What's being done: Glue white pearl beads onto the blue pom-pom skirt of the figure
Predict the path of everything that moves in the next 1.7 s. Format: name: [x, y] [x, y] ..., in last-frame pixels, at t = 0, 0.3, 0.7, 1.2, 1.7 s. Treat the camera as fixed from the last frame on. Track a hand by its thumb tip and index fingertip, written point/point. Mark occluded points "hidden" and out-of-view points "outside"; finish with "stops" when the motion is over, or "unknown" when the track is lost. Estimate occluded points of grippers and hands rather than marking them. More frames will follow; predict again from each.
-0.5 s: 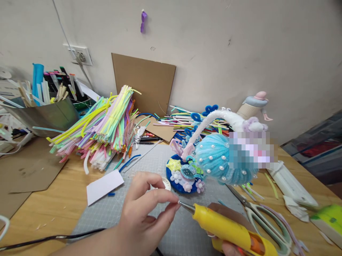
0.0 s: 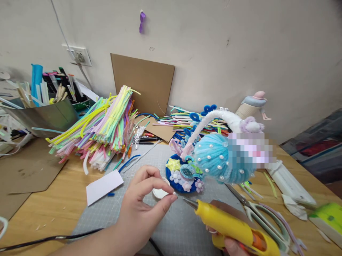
yellow hot glue gun: [234, 227] [226, 219] [218, 211] [213, 215] [215, 247]
small white pearl bead: [175, 193] [173, 189] [169, 186] [168, 183] [175, 166]
left hand: [172, 192]/[173, 193] [176, 190]/[171, 190] [173, 187]/[167, 187] [172, 186]/[165, 186] [179, 171]/[171, 171]

